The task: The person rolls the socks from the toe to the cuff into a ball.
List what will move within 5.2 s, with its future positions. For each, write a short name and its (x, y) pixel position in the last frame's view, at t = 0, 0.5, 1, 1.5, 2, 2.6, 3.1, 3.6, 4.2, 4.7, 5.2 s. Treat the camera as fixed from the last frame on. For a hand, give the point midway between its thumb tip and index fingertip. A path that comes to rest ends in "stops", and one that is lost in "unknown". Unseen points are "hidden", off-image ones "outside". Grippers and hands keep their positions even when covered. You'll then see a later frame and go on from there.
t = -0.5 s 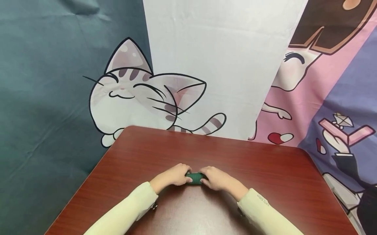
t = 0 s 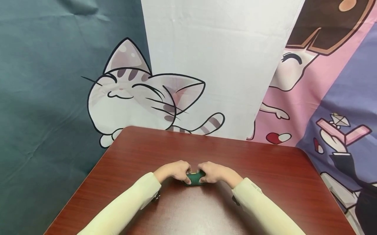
dark green socks with yellow markings: (195, 178) (196, 177) (201, 172) (205, 181) (208, 190) (210, 177) (209, 177) (207, 175) stops
left hand: (189, 181) (190, 179) (195, 172) (199, 174) (206, 176) (203, 170) (203, 170) (203, 171) (205, 171) (206, 172) (207, 176)
right hand: (199, 179) (199, 180) (204, 175) (210, 174) (206, 182) (210, 177) (209, 176) (207, 176) (209, 174) (206, 172) (212, 174)

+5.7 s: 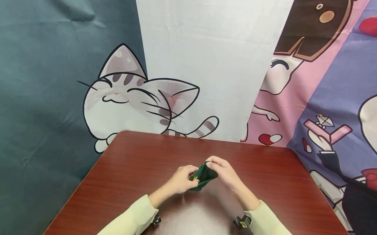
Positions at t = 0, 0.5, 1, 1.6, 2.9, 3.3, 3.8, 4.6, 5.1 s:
dark green socks with yellow markings: (203, 177) (207, 172) (204, 164) (202, 163) (199, 154) (207, 155) (205, 156) (204, 167) (202, 171)
left hand: (199, 178) (205, 175) (201, 159) (199, 159) (197, 151) (203, 154) (202, 155) (201, 163) (200, 168)
right hand: (206, 166) (201, 163) (204, 161) (207, 161) (199, 175) (204, 173) (214, 163) (208, 162) (206, 167)

